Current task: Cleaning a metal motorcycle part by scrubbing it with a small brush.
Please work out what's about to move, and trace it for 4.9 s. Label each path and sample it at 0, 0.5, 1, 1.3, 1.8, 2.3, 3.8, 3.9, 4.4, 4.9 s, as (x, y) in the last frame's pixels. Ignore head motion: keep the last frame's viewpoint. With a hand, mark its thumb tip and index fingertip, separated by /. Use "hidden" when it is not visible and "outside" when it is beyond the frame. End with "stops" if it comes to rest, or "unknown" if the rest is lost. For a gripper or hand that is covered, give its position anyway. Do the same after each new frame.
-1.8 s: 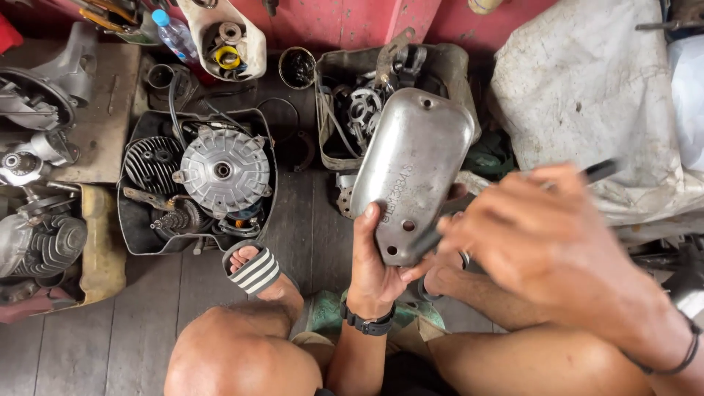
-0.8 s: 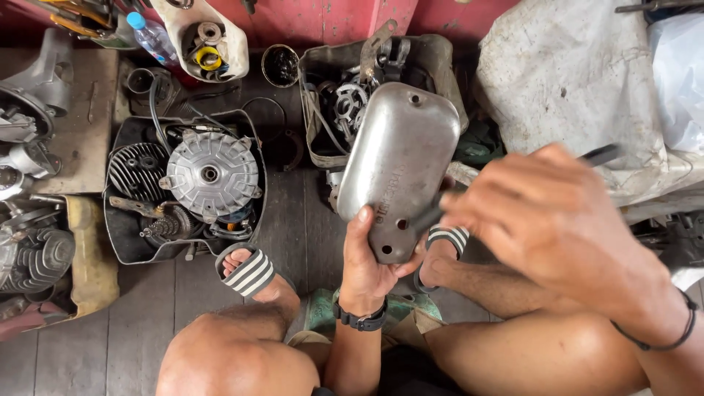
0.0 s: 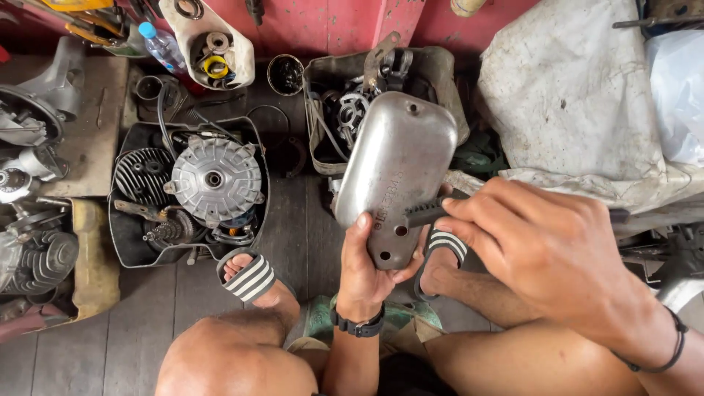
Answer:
small black brush: (430, 213) (409, 228) (405, 228) (404, 222) (407, 223) (414, 214) (429, 212) (422, 222) (423, 222) (415, 227)
left hand: (368, 212)/(420, 210) (366, 229)/(417, 224) (361, 230)/(412, 230) (360, 228)/(415, 232) (364, 229)/(419, 229) (361, 229)/(420, 229) (362, 225)/(418, 235) (358, 227)/(416, 233) (358, 227)/(419, 236) (363, 226)/(423, 237)
right hand: (442, 222)/(456, 215) (425, 246)/(431, 229) (422, 245)/(425, 225) (422, 239)/(432, 226) (423, 239)/(430, 223) (424, 234)/(437, 220) (461, 211)/(450, 204) (440, 222)/(445, 213) (442, 221)/(454, 217) (441, 222)/(437, 216)

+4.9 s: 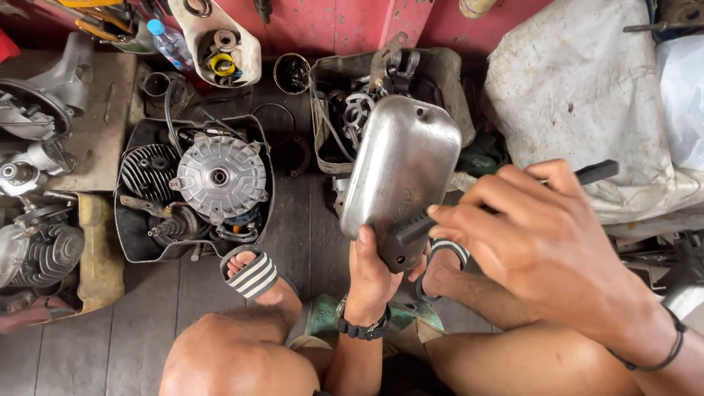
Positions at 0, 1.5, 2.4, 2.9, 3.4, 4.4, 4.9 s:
small black brush: (418, 229) (441, 208) (425, 221) (428, 229) (422, 232) stops
right hand: (445, 225)/(441, 218) (456, 214)/(466, 197) (438, 244)/(445, 219) (443, 248)/(449, 229) (442, 247)/(446, 230) stops

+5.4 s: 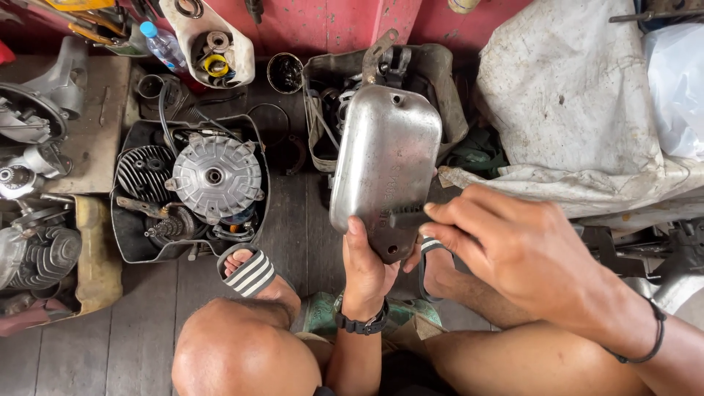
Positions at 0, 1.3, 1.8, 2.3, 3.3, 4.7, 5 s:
small black brush: (411, 219) (415, 217) (411, 221) (409, 221) (425, 206) (420, 218) (425, 205)
right hand: (430, 235)/(433, 218) (431, 233)/(438, 217) (429, 235)/(436, 219) (429, 239)/(434, 224) (440, 231)/(452, 216) (437, 238)/(443, 219) (443, 232)/(452, 213)

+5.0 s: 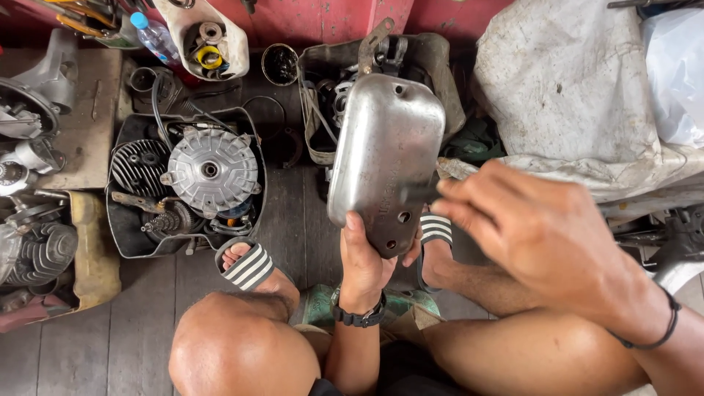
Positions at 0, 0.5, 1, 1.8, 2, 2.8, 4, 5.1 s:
silver metal engine cover: (387, 160) (391, 160) (399, 163) (401, 163) (406, 164) (384, 160) (338, 172) (331, 173)
small black brush: (422, 195) (412, 210) (412, 226) (412, 224) (414, 226) (406, 221) (404, 211) (406, 207)
left hand: (352, 212)/(416, 207) (357, 212)/(417, 217) (364, 220)/(409, 206) (366, 217)/(415, 208) (370, 218)/(415, 206) (357, 229)/(416, 220) (347, 232)/(389, 193) (346, 235)/(343, 151)
right hand: (440, 221)/(450, 202) (428, 227)/(438, 209) (441, 214)/(435, 210) (420, 239)/(432, 213) (451, 195)/(438, 203) (416, 227)/(436, 218) (427, 232)/(429, 216) (423, 226)/(421, 201)

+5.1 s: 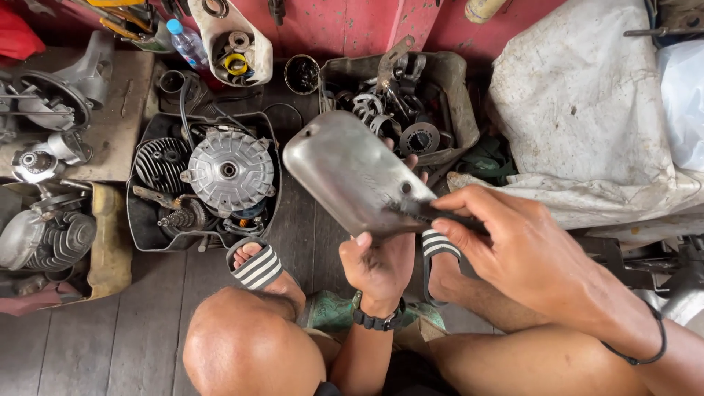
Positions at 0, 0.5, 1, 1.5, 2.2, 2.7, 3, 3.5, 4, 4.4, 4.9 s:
silver metal engine cover: (354, 176) (343, 184) (347, 201) (356, 207) (356, 211) (353, 213) (348, 215) (345, 217) (349, 213) (351, 213) (357, 209)
small black brush: (425, 212) (419, 224) (419, 221) (399, 244) (395, 248) (395, 250) (395, 246) (392, 250) (396, 246) (404, 233) (403, 231)
left hand: (366, 235)/(366, 156) (328, 236)/(341, 154) (334, 246)/(334, 155) (303, 253)/(351, 165) (299, 257)/(349, 169) (300, 263)/(345, 169) (297, 267)/(338, 172) (295, 268)/(335, 179) (296, 264)/(338, 171) (297, 261)/(338, 169) (304, 255)/(354, 168)
right hand: (440, 231)/(440, 207) (436, 242)/(434, 223) (438, 231)/(437, 215) (418, 255)/(417, 236) (416, 259)/(416, 241) (417, 262)/(415, 243) (416, 260)/(414, 240) (412, 263)/(411, 243) (419, 264)/(417, 245) (424, 254)/(427, 236) (422, 253)/(425, 234)

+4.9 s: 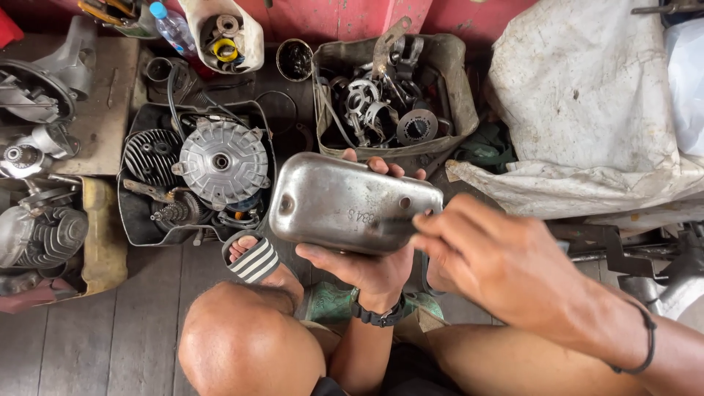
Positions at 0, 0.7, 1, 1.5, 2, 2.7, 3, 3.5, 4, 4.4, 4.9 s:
small black brush: (399, 225) (405, 220) (397, 236) (401, 227) (398, 228) (404, 221) (408, 216) (407, 215) (403, 225) (394, 246) (402, 235)
right hand: (419, 248)/(422, 229) (423, 239)/(427, 221) (417, 257)/(420, 237) (420, 247)/(422, 226) (417, 248)/(419, 226) (425, 241)/(426, 221) (428, 234)/(431, 216) (430, 234)/(431, 215) (423, 246)/(424, 227) (415, 264)/(412, 243) (421, 256)/(422, 236)

